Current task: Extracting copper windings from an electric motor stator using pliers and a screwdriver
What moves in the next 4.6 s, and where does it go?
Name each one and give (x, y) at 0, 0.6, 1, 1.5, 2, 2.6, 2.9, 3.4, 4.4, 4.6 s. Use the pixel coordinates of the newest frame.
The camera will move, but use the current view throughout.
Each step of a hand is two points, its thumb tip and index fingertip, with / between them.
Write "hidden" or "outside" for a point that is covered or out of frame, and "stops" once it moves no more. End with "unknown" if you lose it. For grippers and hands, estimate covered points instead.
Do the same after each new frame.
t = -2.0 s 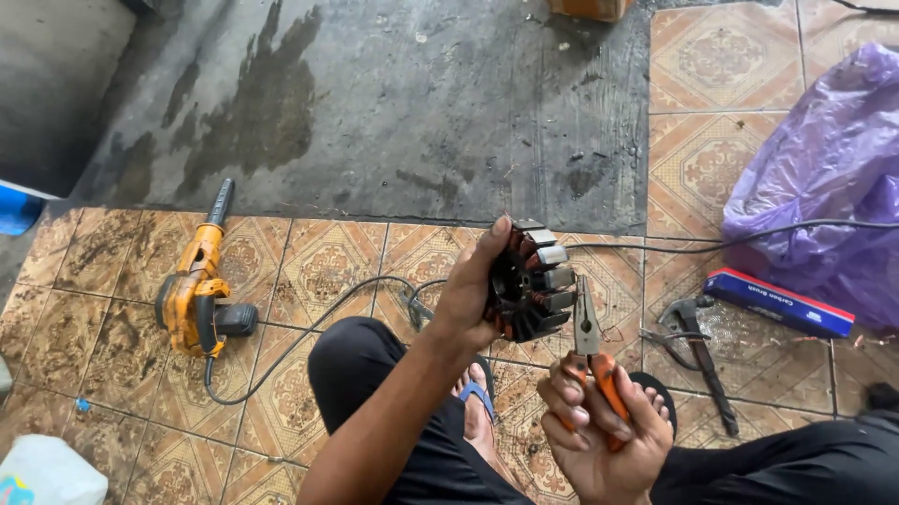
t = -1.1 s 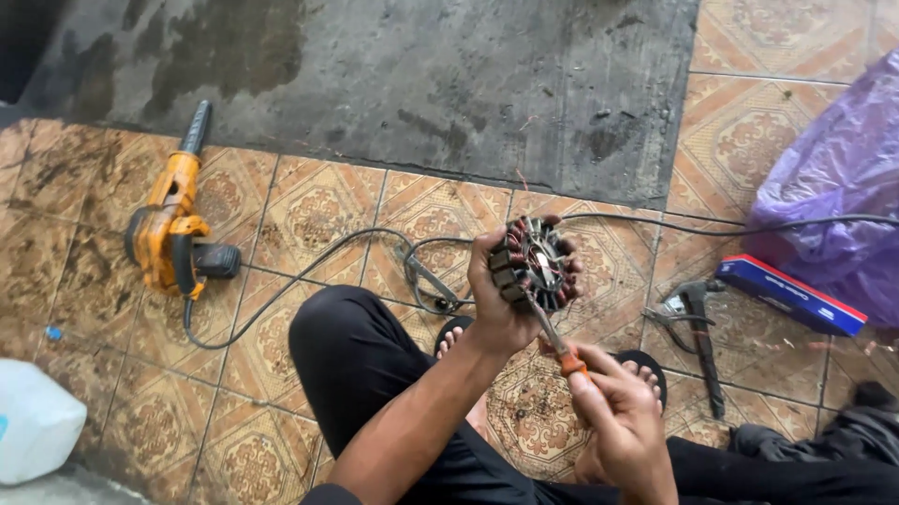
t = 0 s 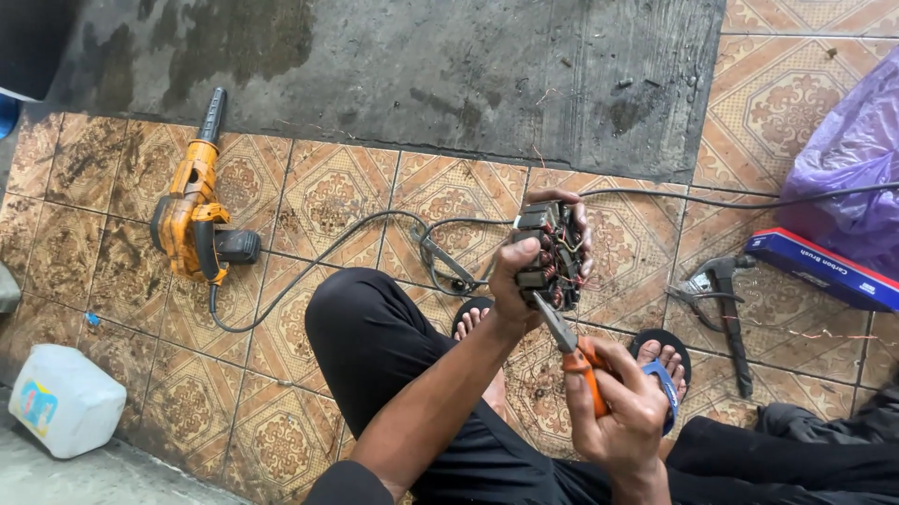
round motor stator with copper windings: (549, 254) (550, 258) (553, 254) (568, 250) (583, 261) (520, 230) (529, 239) (557, 260) (618, 285) (619, 297)
orange-handled long-nose pliers: (573, 358) (568, 365) (558, 370) (648, 362) (647, 392) (565, 420) (553, 395) (575, 375) (635, 384) (649, 372)
left hand: (530, 246)/(569, 196) (530, 250)/(570, 199) (552, 233)/(552, 198) (576, 228)/(573, 199) (602, 251)/(595, 214) (526, 215)/(505, 179) (514, 217)/(529, 187) (561, 257)/(562, 199) (615, 262)/(621, 235) (618, 260)/(633, 272)
right hand: (571, 374)/(567, 366) (599, 379)/(562, 388) (561, 392)/(554, 379) (669, 395)/(631, 353) (659, 419)/(627, 386) (569, 443)/(549, 445) (591, 407)/(562, 415) (611, 381)/(554, 372) (665, 404)/(617, 376) (682, 393)/(649, 349)

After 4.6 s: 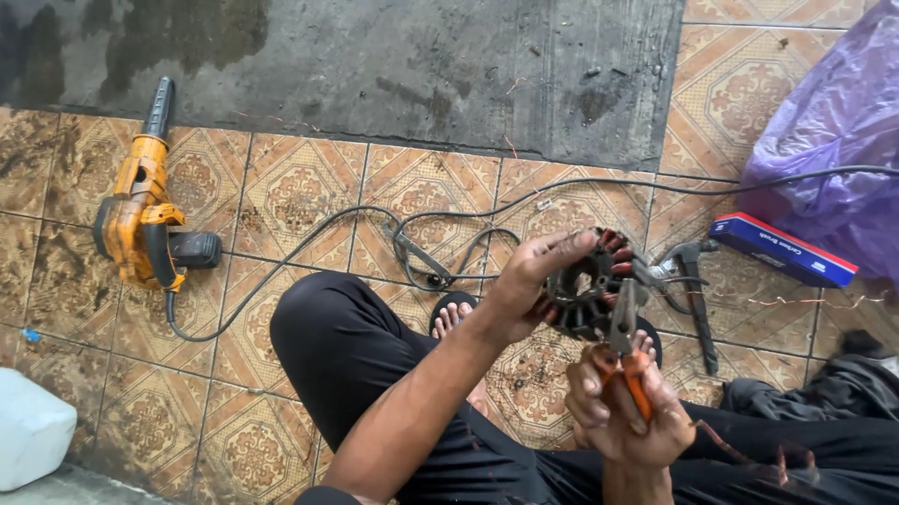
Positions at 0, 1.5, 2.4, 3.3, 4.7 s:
round motor stator with copper windings: (590, 285) (546, 247) (597, 251) (560, 220) (574, 241)
orange-handled long-nose pliers: (620, 356) (588, 350) (648, 317) (680, 296) (683, 303)
left hand: (589, 248)/(602, 259) (541, 216)/(533, 202) (573, 268)/(584, 198) (528, 214)/(566, 196) (545, 220)/(594, 214)
right hand: (651, 375)/(619, 334) (597, 373)/(567, 365) (685, 350)/(636, 320) (703, 319)/(670, 333) (694, 332)/(696, 355)

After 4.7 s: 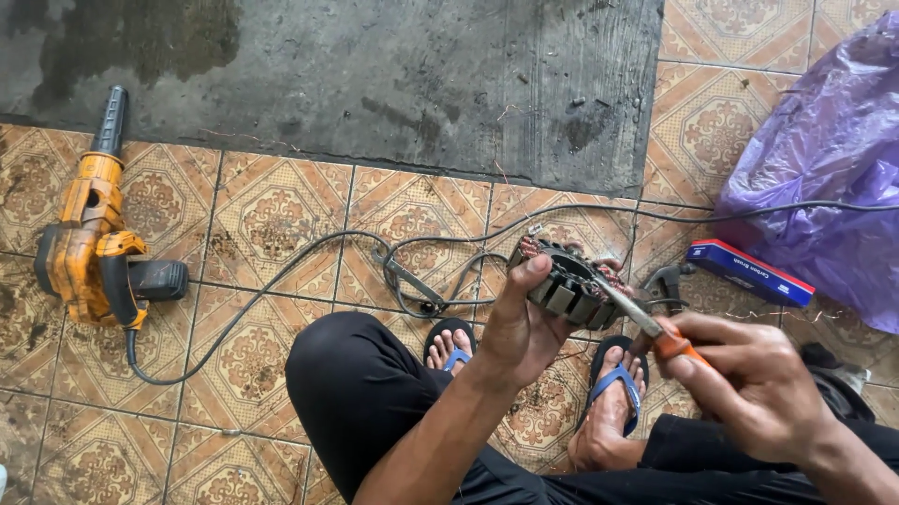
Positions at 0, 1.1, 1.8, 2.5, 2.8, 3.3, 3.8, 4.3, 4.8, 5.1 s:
round motor stator with copper windings: (567, 282) (550, 270) (567, 278) (552, 268) (526, 263) (613, 299) (596, 306) (555, 270) stops
orange-handled long-nose pliers: (664, 338) (669, 324) (666, 349) (654, 320) (676, 327) (716, 267) (686, 312) (623, 388) (711, 357) (722, 300)
left hand: (541, 262)/(584, 254) (573, 293)/(536, 223) (565, 299)/(566, 227) (567, 280)/(533, 215) (556, 291)/(486, 216) (688, 391)/(584, 243) (538, 249)/(562, 273) (506, 233)/(514, 243) (497, 234)/(506, 246) (497, 229)/(510, 245)
right hand: (678, 367)/(677, 387) (673, 365)/(679, 350) (670, 391)/(693, 399) (651, 353)/(668, 357) (673, 360)/(648, 361) (668, 329)/(666, 318) (643, 370)/(646, 327) (648, 412)/(615, 422) (742, 383)/(699, 385) (761, 331)/(688, 298)

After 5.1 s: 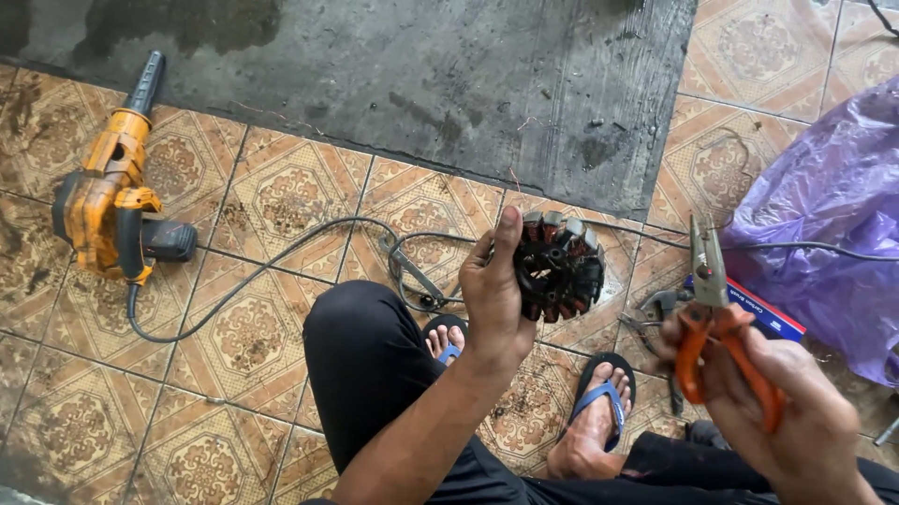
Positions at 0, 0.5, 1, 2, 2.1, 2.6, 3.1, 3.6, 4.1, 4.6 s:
round motor stator with copper windings: (558, 267) (562, 265) (565, 276) (567, 279) (565, 279) (570, 284) (578, 301) (573, 300) (577, 308) (580, 290)
orange-handled long-nose pliers: (714, 314) (652, 309) (645, 331) (657, 334) (656, 335) (646, 347) (674, 348) (663, 349) (681, 362) (664, 379)
left hand: (508, 222)/(518, 241) (517, 230)/(519, 250) (520, 226)/(536, 239) (509, 230)/(528, 245) (507, 230)/(530, 245) (520, 235)/(541, 249) (541, 237)/(555, 258) (538, 242)/(538, 257) (553, 263)/(548, 251) (582, 254)/(570, 253)
right hand: (749, 345)/(682, 311) (639, 340)/(633, 337) (666, 342)/(634, 362) (659, 365)/(631, 371) (659, 367)/(635, 371) (629, 388)/(615, 383) (667, 394)/(643, 372) (653, 377)/(632, 381) (706, 389)/(695, 438) (661, 406)/(641, 405)

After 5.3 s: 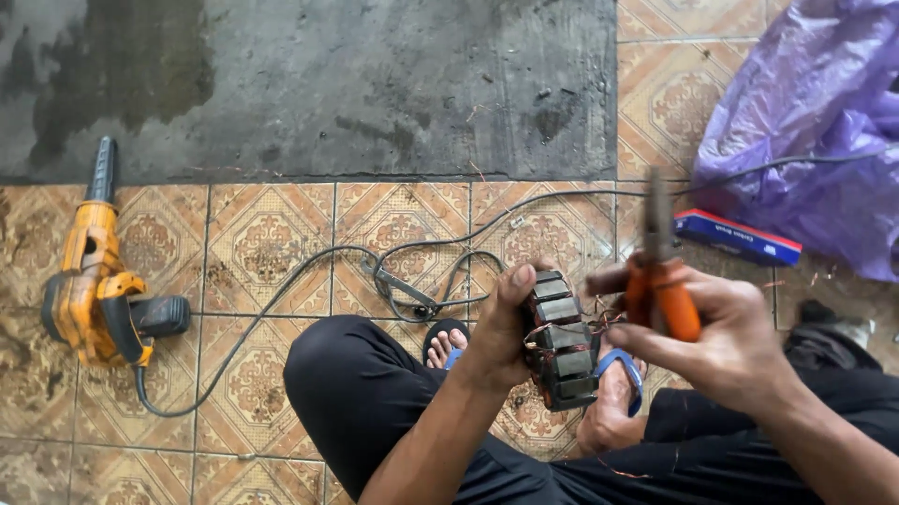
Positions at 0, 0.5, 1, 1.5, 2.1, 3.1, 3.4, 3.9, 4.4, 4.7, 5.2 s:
round motor stator with copper windings: (559, 338) (562, 338) (548, 309) (510, 272) (513, 273) (514, 293) (516, 294) (523, 281) (528, 274) (504, 258) (507, 267)
orange-handled long-nose pliers: (659, 276) (670, 287) (885, 261) (815, 271) (642, 286) (606, 360) (604, 365) (592, 327) (583, 325) (580, 327) (631, 275)
unwound copper wire strand: (660, 460) (609, 323) (676, 280) (581, 229) (611, 70) (719, 16) (540, 248) (549, 228) (428, 413) (429, 428) (483, 353)
left hand: (525, 275)/(552, 269) (533, 269)/(559, 271) (532, 259)/(531, 262) (480, 237)/(479, 254) (479, 240)/(478, 256) (456, 257)/(473, 249) (458, 255)/(476, 255) (491, 244)/(494, 250) (492, 224)/(499, 242) (459, 213)/(477, 229) (458, 217)/(490, 237)
right hand: (619, 340)/(615, 316) (629, 325)/(633, 309) (824, 220)/(833, 216) (764, 294)/(746, 252) (643, 316)/(637, 315) (647, 338)/(596, 382) (645, 346)/(605, 387) (631, 322)/(584, 353) (598, 352)/(600, 368) (590, 355)/(575, 346) (694, 281)/(632, 286)

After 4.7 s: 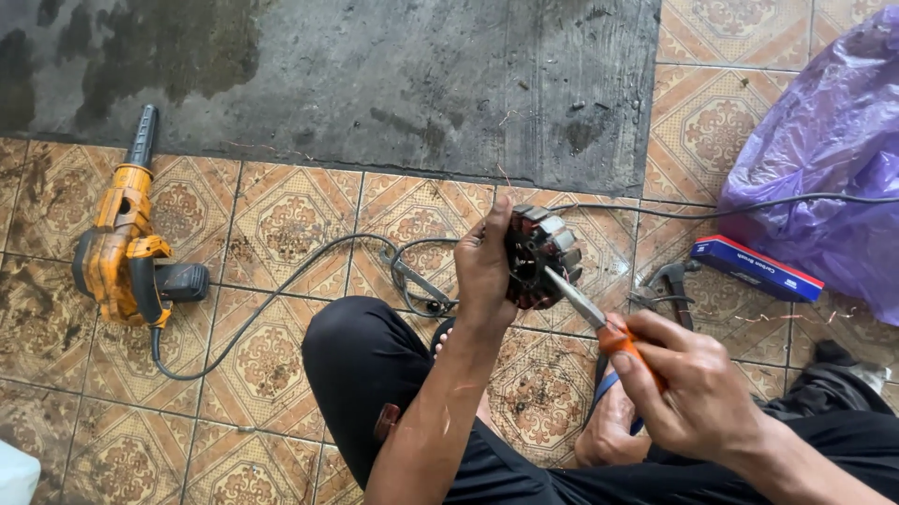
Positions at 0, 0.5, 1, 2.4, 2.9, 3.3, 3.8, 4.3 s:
round motor stator with copper windings: (541, 257) (546, 264) (536, 283) (551, 285) (550, 281) (546, 279) (552, 286) (544, 265)
orange-handled long-nose pliers: (611, 334) (673, 286) (671, 331) (613, 339) (610, 329) (607, 346) (611, 335) (600, 349)
unwound copper wire strand: (447, 414) (511, 346) (586, 268) (417, 406) (405, 399) (422, 373) (366, 419) (423, 408)
left hand: (503, 207)/(517, 225) (504, 209)/(531, 233) (511, 226)/(516, 248) (510, 249)/(524, 234) (513, 237)/(515, 258) (507, 228)/(510, 257) (526, 237)/(528, 245) (503, 209)/(528, 228)
right hand: (618, 363)/(603, 352) (740, 298)/(674, 296) (710, 370)/(698, 335) (665, 341)/(595, 354) (660, 335)/(590, 340) (658, 346)/(587, 353) (653, 344)/(591, 367) (630, 371)/(591, 372)

